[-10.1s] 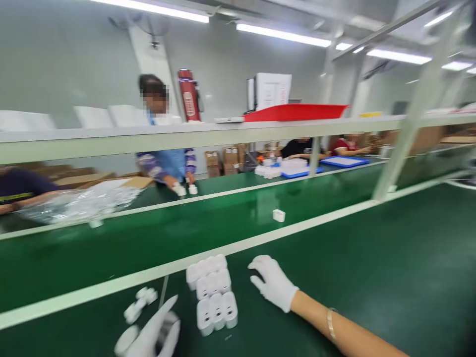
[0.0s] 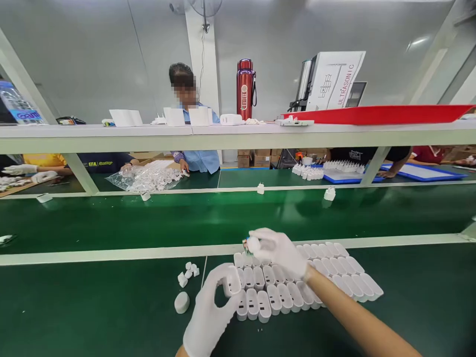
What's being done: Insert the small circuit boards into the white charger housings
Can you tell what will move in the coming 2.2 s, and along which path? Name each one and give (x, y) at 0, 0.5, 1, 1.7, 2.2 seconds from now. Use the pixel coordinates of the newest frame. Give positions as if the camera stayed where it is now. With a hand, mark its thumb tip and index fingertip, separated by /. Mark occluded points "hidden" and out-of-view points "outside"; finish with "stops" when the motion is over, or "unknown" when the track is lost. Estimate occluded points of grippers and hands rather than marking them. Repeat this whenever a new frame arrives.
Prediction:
white charger housing: (232, 282) (245, 313) (247, 319) (251, 317) (261, 340)
small circuit board with white cap: (251, 245) (269, 306) (268, 313) (264, 327) (261, 336)
left hand: (234, 290)/(230, 270) (239, 307)/(250, 299) (244, 311)/(254, 306) (247, 306)/(261, 301) outside/(275, 349)
right hand: (250, 252)/(246, 236) (279, 327)/(274, 304) (275, 327)/(279, 328) (262, 340)/(256, 319) (266, 323)/(258, 315)

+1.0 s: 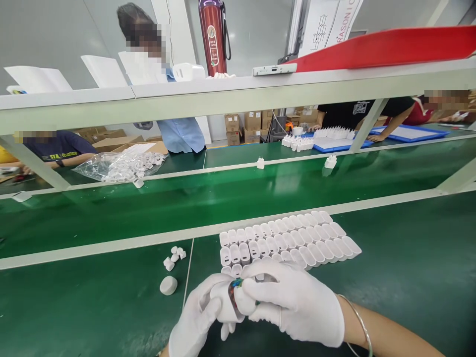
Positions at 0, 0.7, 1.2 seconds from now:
white charger housing: (225, 301) (227, 301) (240, 317)
small circuit board with white cap: (242, 297) (241, 308) (239, 315)
left hand: (220, 296)/(233, 287) (223, 291)/(240, 282) (263, 340)/(255, 321)
right hand: (249, 311)/(254, 310) (238, 321)/(233, 301) (243, 304)/(235, 296)

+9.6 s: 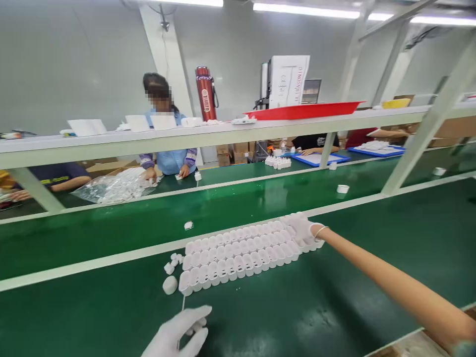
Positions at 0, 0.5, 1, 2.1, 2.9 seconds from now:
white charger housing: (185, 284) (185, 284) (176, 281) (207, 281) (204, 281)
small circuit board with white cap: (188, 225) (188, 225) (196, 221) (215, 270) (210, 276)

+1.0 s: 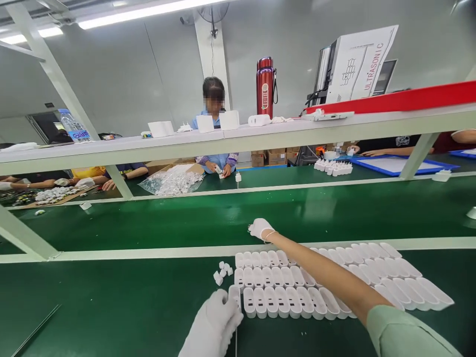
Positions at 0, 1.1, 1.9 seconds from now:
white charger housing: (234, 297) (275, 314) (273, 314)
small circuit board with white cap: (251, 229) (290, 306) (283, 312)
left hand: (237, 310)/(244, 296) (277, 321)/(275, 289) (281, 326)/(270, 289)
right hand: (243, 229)/(245, 227) (301, 316)/(298, 308) (293, 333)/(279, 305)

